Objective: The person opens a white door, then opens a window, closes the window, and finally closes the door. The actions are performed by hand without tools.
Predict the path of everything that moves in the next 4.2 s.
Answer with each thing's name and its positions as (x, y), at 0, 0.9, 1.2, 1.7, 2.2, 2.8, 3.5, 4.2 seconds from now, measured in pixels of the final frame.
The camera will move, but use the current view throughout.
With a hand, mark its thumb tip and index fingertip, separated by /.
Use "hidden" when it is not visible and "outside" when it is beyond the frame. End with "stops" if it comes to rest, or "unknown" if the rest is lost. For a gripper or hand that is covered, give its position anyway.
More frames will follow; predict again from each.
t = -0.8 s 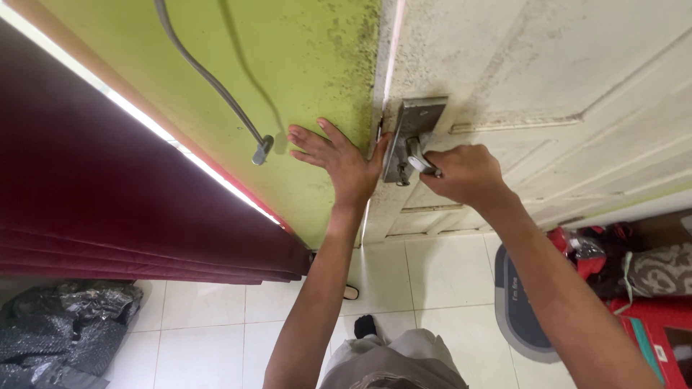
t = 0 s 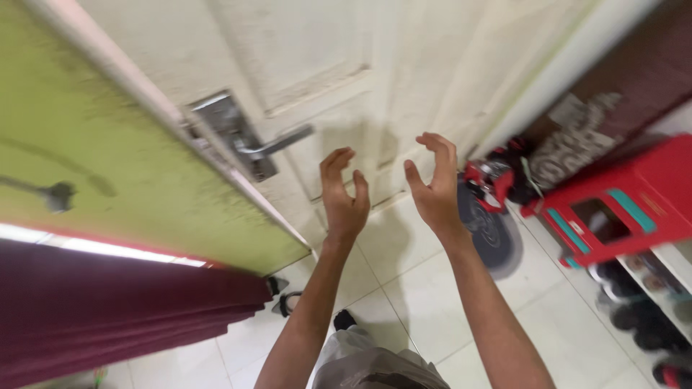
white paneled door: (368, 92) (368, 92) (368, 92) (368, 92) (417, 93) (398, 102) (423, 140) (637, 212)
left hand: (356, 173)/(351, 152) (614, 312)/(626, 300) (495, 234)/(499, 222) (285, 134)/(269, 149) (312, 149)/(279, 146) (281, 176)/(258, 178) (386, 242)/(356, 234) outside/(628, 356)
right hand: (403, 162)/(418, 138) (667, 331)/(668, 320) (573, 253)/(568, 245) (367, 151)/(369, 119) (353, 179)/(342, 144) (365, 180)/(351, 158) (458, 242)/(449, 214) outside

